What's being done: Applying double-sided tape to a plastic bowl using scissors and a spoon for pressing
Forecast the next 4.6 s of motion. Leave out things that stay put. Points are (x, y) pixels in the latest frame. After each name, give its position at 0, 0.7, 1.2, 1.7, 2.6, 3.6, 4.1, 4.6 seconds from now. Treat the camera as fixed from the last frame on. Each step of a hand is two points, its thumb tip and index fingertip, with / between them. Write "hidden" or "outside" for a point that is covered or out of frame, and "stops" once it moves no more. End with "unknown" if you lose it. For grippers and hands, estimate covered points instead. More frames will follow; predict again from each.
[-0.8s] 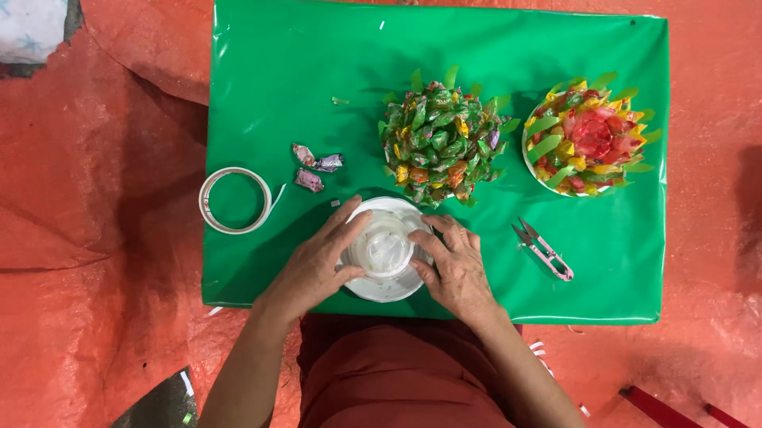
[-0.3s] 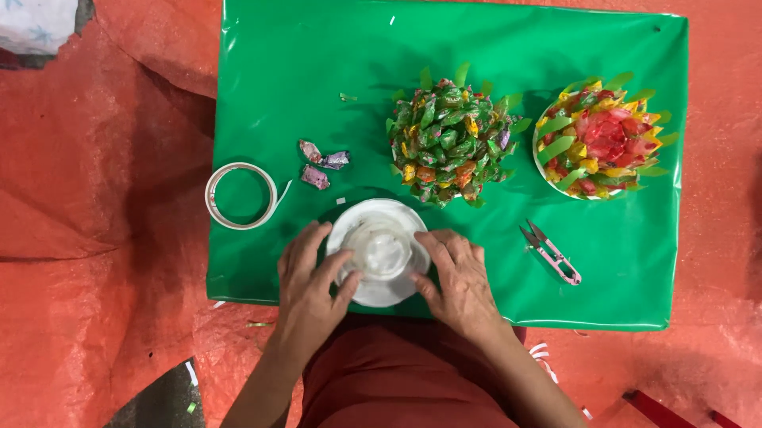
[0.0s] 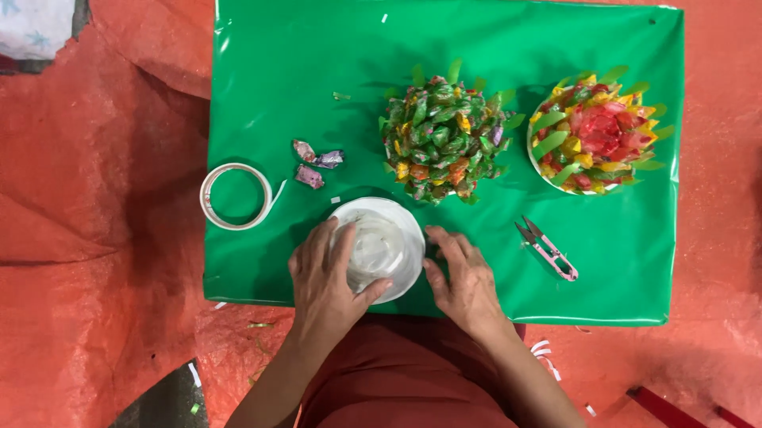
white plastic bowl with clear cup attached: (375, 251) (353, 242) (352, 262) (383, 269) (389, 265) (396, 269) (449, 330) (513, 314)
left hand: (391, 278)/(354, 228) (376, 263)/(357, 206) (365, 296)/(362, 233) (380, 314)/(369, 295) (364, 298)/(365, 307) (341, 311)/(329, 309) (392, 317)/(421, 281) (472, 310)/(492, 288)
right hand: (425, 263)/(424, 234) (400, 258)/(395, 246) (410, 261)/(405, 221) (407, 299)/(400, 304) (403, 309)/(389, 291) (414, 310)/(402, 296) (484, 327)/(469, 308) (597, 335)/(592, 342)

